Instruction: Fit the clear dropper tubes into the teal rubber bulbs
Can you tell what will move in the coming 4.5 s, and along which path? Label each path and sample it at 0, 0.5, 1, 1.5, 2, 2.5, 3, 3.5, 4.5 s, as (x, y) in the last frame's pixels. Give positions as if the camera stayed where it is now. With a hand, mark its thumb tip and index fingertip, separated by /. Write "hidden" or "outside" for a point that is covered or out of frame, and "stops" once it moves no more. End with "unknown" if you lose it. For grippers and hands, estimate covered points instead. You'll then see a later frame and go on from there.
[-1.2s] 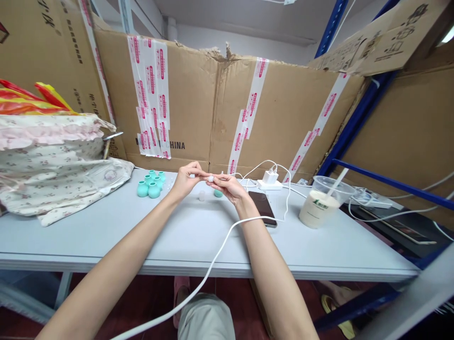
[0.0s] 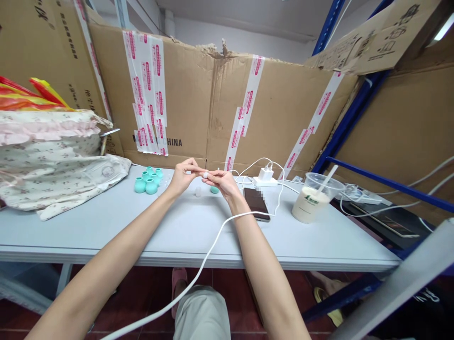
white dropper collar: (206, 175) (204, 169) (206, 172) (207, 169) (212, 165) (245, 173) (214, 167) (210, 168) (209, 180)
clear dropper cap: (198, 194) (198, 194) (198, 194) (198, 194) (198, 194) (201, 190) (204, 186) (204, 170) (204, 180)
left hand: (206, 172)/(208, 170) (205, 168)/(206, 165) (207, 171)/(209, 168) (206, 170)/(208, 166) (208, 168)/(213, 162) (204, 197)/(208, 181) (209, 190)/(208, 184) (208, 174)/(207, 170) (207, 181)/(209, 183)
right hand: (205, 175)/(206, 174) (207, 168)/(205, 167) (206, 172)/(207, 170) (208, 169)/(206, 168) (213, 165)/(210, 163) (256, 173)/(238, 174) (217, 168)/(214, 167) (210, 169)/(212, 165) (209, 180)/(210, 182)

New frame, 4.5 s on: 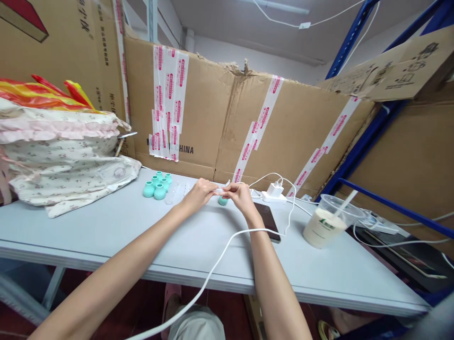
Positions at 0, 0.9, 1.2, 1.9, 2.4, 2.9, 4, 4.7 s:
teal rubber bulb: (148, 190) (146, 190) (146, 190) (213, 184) (211, 186) (215, 186) (216, 191) (214, 181)
white dropper collar: (221, 192) (221, 179) (218, 179) (226, 178) (219, 185) (221, 188) (220, 190) (214, 168)
left hand: (218, 193)/(220, 194) (164, 174)/(155, 161) (155, 189)/(150, 186) (221, 189)/(217, 182) (218, 188)/(217, 184) (217, 191)/(216, 186) (219, 197)/(220, 188) (204, 175)/(211, 164)
right hand: (221, 192)/(222, 193) (227, 180)/(223, 177) (225, 182)/(221, 178) (232, 178)/(227, 177) (223, 187)/(220, 182) (222, 189)/(219, 187) (221, 190)/(216, 193) (216, 186)/(222, 169)

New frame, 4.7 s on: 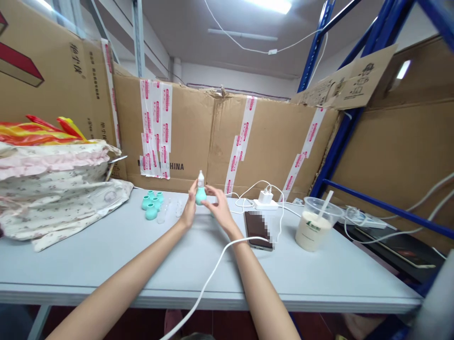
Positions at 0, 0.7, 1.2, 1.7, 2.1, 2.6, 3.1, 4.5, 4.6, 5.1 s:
assembled dropper with teal bulb: (214, 213) (214, 213) (207, 192) stops
teal rubber bulb: (201, 196) (228, 192) (226, 198) (215, 200) stops
white dropper collar: (201, 183) (234, 181) (230, 189) (217, 192) (217, 191) stops
left hand: (191, 192)/(199, 180) (216, 211)/(208, 197) (210, 197)/(207, 193) (207, 200)/(205, 196) (206, 200)/(205, 196) (210, 201)/(205, 191) (214, 202)/(210, 194) (212, 201)/(209, 194) stops
right hand: (204, 200)/(209, 184) (226, 191)/(230, 186) (227, 197)/(229, 193) (216, 200)/(216, 196) (215, 200)/(215, 195) (213, 200)/(216, 191) (214, 187)/(214, 187) (213, 192)/(216, 189) (213, 194)/(216, 191) (213, 199)/(212, 195)

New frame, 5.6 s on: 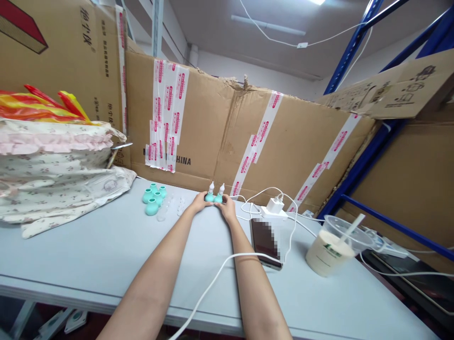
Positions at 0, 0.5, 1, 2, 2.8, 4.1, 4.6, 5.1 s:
white dropper collar: hidden hidden hidden hidden (168, 178) (168, 179) (168, 178) (202, 203)
clear dropper tube: hidden (180, 207) (180, 207) (180, 207) (181, 202) (179, 197) (179, 197) (207, 203)
left hand: (213, 205)/(212, 195) (212, 206)/(212, 195) (208, 207)/(199, 183) (150, 178)/(155, 172) (171, 179)/(173, 172) (170, 181)/(170, 175) (171, 181)/(171, 175) (204, 208)/(203, 197)
right hand: (215, 203)/(218, 196) (214, 205)/(218, 196) (221, 201)/(232, 187) (181, 209)/(180, 209) (179, 198)/(178, 197) (177, 198)/(179, 196) (178, 196)/(179, 195) (207, 202)/(206, 201)

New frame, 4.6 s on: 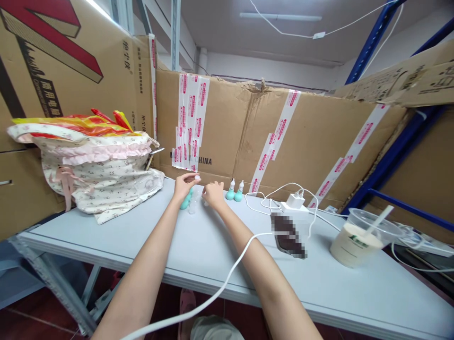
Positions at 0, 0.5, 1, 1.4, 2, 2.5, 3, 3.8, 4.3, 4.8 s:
white dropper collar: (197, 178) (228, 199) (231, 198) (232, 197) (233, 197) (234, 202) (234, 201) stops
clear dropper tube: (204, 195) (232, 199) (234, 198) (234, 198) (234, 198) hidden hidden hidden hidden hidden
left hand: (200, 180)/(199, 174) (231, 203)/(229, 193) (234, 201)/(231, 195) (233, 200)/(232, 198) (229, 200)/(231, 199) (230, 201)/(234, 198) (231, 202)/(232, 201) (232, 202)/(238, 195) (231, 202)/(235, 198) (230, 198)/(233, 195)
right hand: (205, 193)/(205, 192) (233, 197)/(232, 197) (236, 197)/(233, 197) (236, 198)/(236, 198) (238, 199)/(235, 191) (238, 203)/(233, 199) (237, 202)/(234, 198) (240, 200)/(235, 197) (236, 199)/(236, 193) (236, 196)/(234, 196)

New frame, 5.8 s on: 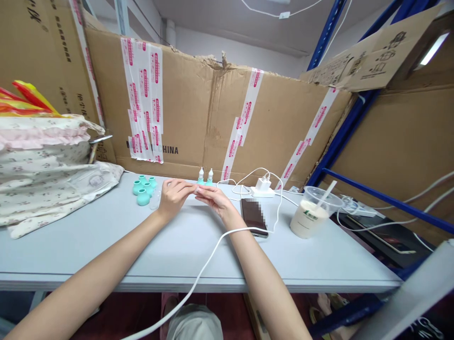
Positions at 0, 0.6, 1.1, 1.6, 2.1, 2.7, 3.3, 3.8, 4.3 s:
white dropper collar: (196, 188) (196, 186) (196, 188) (196, 189) (196, 185) (208, 194) (207, 198) (206, 201) hidden
clear dropper cap: hidden hidden hidden hidden hidden hidden (153, 202) (154, 201) (163, 175)
left hand: (193, 190)/(197, 188) (193, 188)/(197, 180) (193, 189)/(199, 183) (192, 190)/(201, 185) (194, 187)/(198, 180) (163, 165)/(165, 164) (132, 167)/(137, 165) (125, 167)/(132, 165) (160, 168)/(168, 177)
right hand: (198, 190)/(197, 187) (199, 188)/(194, 186) (199, 188)/(195, 188) (198, 189)/(195, 188) (198, 185)/(194, 181) (205, 194)/(208, 192) (204, 197)/(206, 191) (151, 205)/(151, 200) (163, 166)/(167, 166)

